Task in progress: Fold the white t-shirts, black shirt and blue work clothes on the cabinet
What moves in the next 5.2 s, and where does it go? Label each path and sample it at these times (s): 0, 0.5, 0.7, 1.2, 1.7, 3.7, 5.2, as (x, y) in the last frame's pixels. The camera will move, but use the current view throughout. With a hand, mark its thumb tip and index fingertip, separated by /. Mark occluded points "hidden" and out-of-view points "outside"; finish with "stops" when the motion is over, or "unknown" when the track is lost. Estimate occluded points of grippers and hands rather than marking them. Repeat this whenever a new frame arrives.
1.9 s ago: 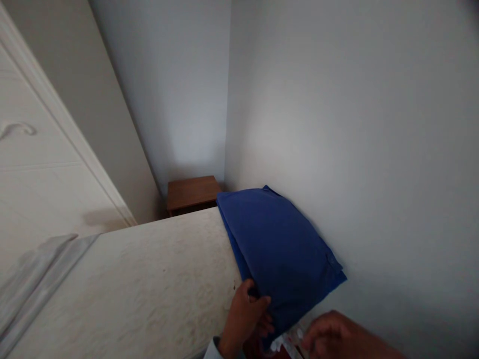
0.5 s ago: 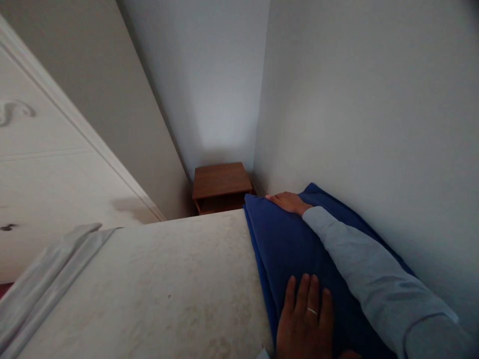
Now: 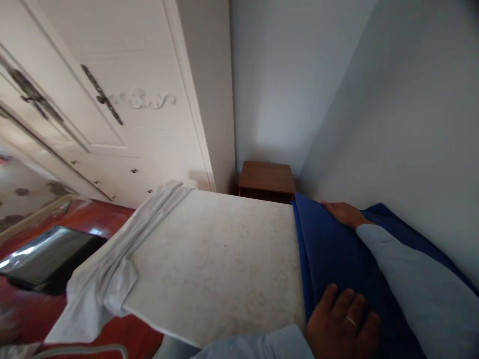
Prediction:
white t-shirt with CHINA print: (120, 254) (120, 254) (120, 254) (135, 260) (88, 294) outside hidden
left hand: outside/(380, 313) (250, 332)/(254, 287) (155, 273)/(155, 251) (79, 302)/(91, 298) outside outside outside
right hand: (322, 203)/(324, 211) (323, 210)/(321, 219) (294, 217)/(295, 222) (183, 257)/(186, 256) (77, 321)/(82, 326) (315, 248)/(319, 230) unknown

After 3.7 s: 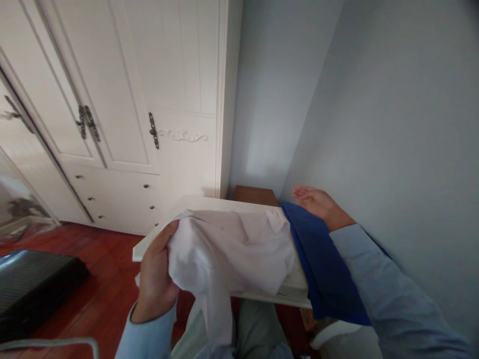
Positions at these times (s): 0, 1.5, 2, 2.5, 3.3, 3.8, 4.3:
white t-shirt with CHINA print: (228, 254) hidden (354, 262) (295, 241) (259, 252) (247, 246) (242, 257)
left hand: (179, 224)/(183, 224) (281, 275)/(278, 277) (327, 339)/(323, 297) (212, 227)/(215, 221) (184, 189)/(166, 201) (170, 163)/(161, 171) (214, 192)/(205, 197)

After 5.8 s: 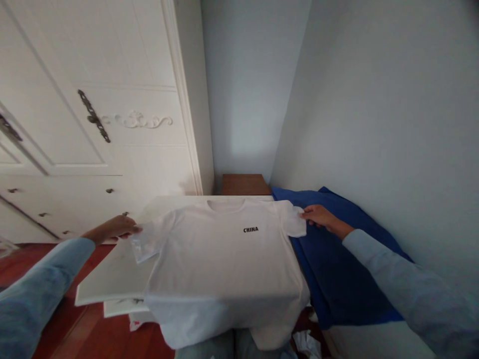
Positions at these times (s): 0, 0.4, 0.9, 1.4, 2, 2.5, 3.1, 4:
right hand: (297, 215)/(303, 218) (308, 213)/(311, 213) (305, 234)/(303, 227) (309, 223)/(312, 225) (303, 213)/(302, 209) (246, 211)/(247, 203) (247, 205)/(248, 198) (249, 205)/(250, 198)

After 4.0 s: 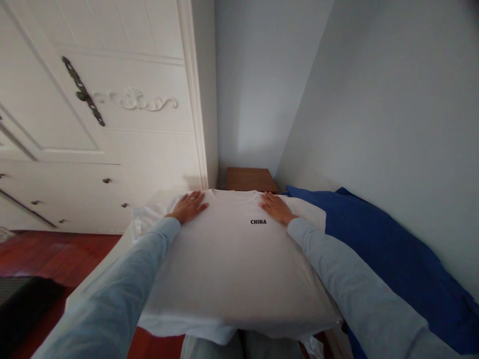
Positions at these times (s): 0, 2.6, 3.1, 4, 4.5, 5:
white t-shirt with CHINA print: (234, 261) (228, 262) (228, 265) (224, 268) (238, 277) (238, 277)
right hand: (261, 205)/(261, 196) (332, 239)/(326, 226) (302, 247)/(296, 223) (251, 265)/(250, 242) (262, 275)/(263, 249) (293, 312)/(299, 277)

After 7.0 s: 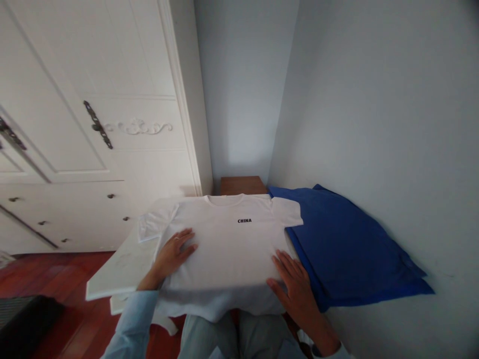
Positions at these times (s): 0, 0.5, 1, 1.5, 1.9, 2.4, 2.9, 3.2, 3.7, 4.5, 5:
white t-shirt with CHINA print: (223, 252) (223, 252) (223, 252) (223, 252) (212, 244) (213, 246) (215, 248) (212, 247) (228, 252) (222, 261) (223, 261)
left hand: (196, 246)/(195, 235) (195, 244)/(194, 235) (218, 249)/(220, 228) (269, 228)/(270, 220) (272, 230)/(273, 222) (268, 229)/(269, 226) (264, 222)/(269, 216) (268, 224)/(269, 220) (245, 208)/(247, 203) (157, 223)/(143, 227) (150, 219)/(146, 220)
right hand: (269, 280)/(270, 257) (269, 279)/(270, 256) (267, 288)/(269, 258) (295, 223)/(301, 208) (289, 211)/(295, 211) (268, 222)/(263, 216) (269, 231)/(263, 221) (285, 247)/(275, 238) (259, 216)/(254, 213) (248, 218)/(244, 218) (248, 218)/(244, 218)

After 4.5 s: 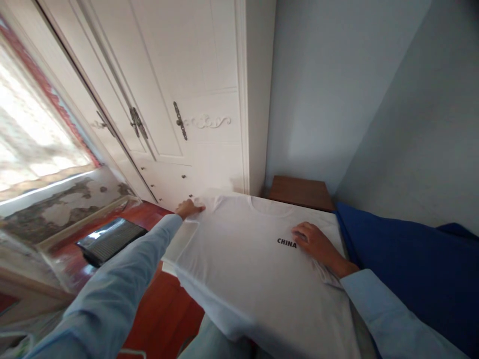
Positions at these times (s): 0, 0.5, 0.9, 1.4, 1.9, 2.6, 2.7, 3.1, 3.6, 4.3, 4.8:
white t-shirt with CHINA print: (254, 267) (255, 268) (259, 269) (264, 272) (254, 269) (245, 265) (244, 266) (246, 267) stops
left hand: (204, 208)/(195, 208) (200, 204)/(197, 203) (219, 215)/(220, 192) (206, 232)/(210, 219) (202, 227)/(210, 220) (203, 224)/(209, 220) (202, 224)/(210, 221) (203, 225)/(212, 223) (208, 224)/(211, 229) (208, 225)/(211, 229) (206, 224)/(212, 222)
right hand: (295, 236)/(289, 234) (295, 236)/(290, 234) (294, 236)/(291, 235) (295, 236)/(292, 235) (252, 221)/(249, 219) (225, 199)/(228, 202) (225, 201)/(228, 202) (227, 200)/(228, 199) (232, 217)/(229, 209) (228, 211)/(235, 210) (225, 219)/(222, 215)

